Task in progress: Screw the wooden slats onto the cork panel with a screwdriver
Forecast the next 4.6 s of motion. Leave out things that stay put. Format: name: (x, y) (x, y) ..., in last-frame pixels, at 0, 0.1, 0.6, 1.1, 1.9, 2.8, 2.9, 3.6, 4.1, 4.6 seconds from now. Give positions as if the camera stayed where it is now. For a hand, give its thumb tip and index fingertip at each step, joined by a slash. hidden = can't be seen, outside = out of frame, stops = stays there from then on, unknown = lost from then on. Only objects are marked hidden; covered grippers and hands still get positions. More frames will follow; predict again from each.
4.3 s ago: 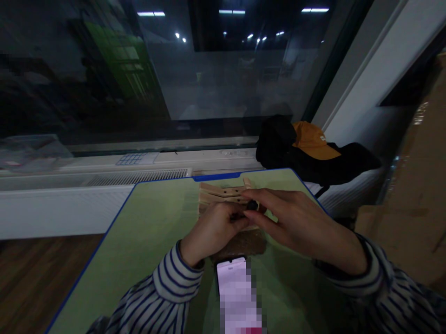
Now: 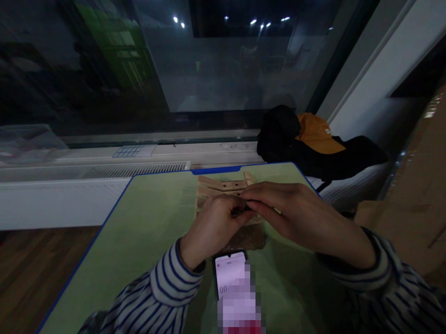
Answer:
small black screwdriver: (245, 204) (244, 205) (252, 202) (249, 204) (246, 205) (251, 203) (252, 201) (251, 203) (255, 204) (254, 201)

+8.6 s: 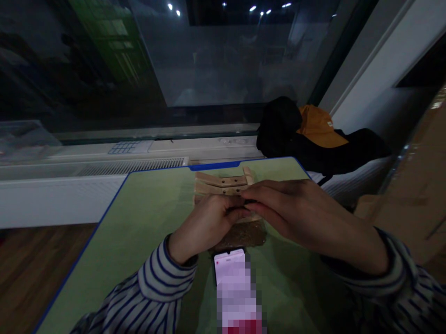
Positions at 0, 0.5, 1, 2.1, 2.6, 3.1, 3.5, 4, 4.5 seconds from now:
right hand: (255, 209)/(242, 200) (251, 207)/(240, 197) (251, 206)/(244, 197) (249, 209)/(236, 198) (248, 206)/(242, 204) (253, 207)/(235, 195) (245, 204)/(240, 197) (255, 205)/(237, 196) (245, 202)/(240, 194)

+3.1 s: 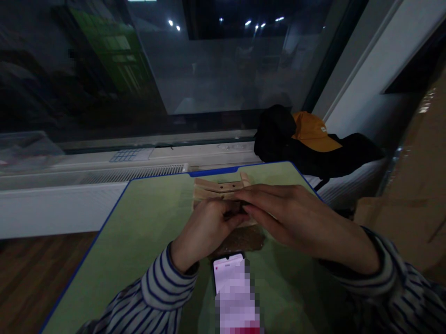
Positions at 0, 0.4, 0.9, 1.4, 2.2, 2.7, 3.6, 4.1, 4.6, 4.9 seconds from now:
right hand: (249, 211)/(232, 200) (242, 208)/(237, 202) (251, 210)/(234, 201) (241, 206)/(237, 199) (242, 207)/(236, 202) (246, 209)/(230, 203) (244, 209)/(230, 204) (238, 210)/(238, 206) stops

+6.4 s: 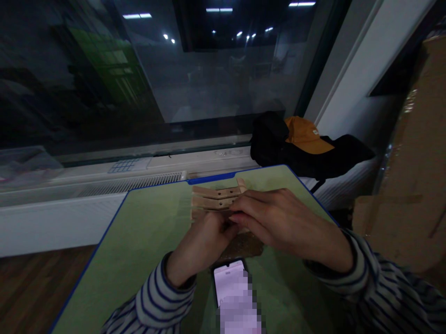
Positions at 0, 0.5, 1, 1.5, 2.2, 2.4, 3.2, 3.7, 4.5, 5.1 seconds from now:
right hand: (235, 218)/(231, 213) (239, 218)/(231, 214) (234, 216)/(228, 208) (239, 216)/(229, 213) (243, 214)/(228, 208) (239, 217)/(236, 211) (238, 218)/(235, 214) (242, 218)/(227, 209) (239, 215)/(227, 203) (239, 210)/(236, 207)

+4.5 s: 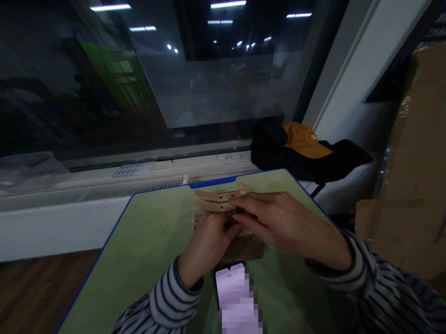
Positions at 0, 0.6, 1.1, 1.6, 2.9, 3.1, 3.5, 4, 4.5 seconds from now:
left hand: (241, 223)/(243, 224) (244, 224)/(247, 224) (241, 225)/(248, 225) (209, 234)/(211, 231) (203, 238)/(204, 235) (203, 237)/(203, 233) (203, 235)/(201, 234) stops
right hand: (240, 218)/(229, 206) (240, 213)/(237, 210) (244, 217)/(226, 214) (241, 220)/(232, 215) (249, 220)/(233, 211) (251, 224)/(231, 212) (251, 222)/(242, 210) (248, 221)/(237, 205) (244, 222)/(232, 207)

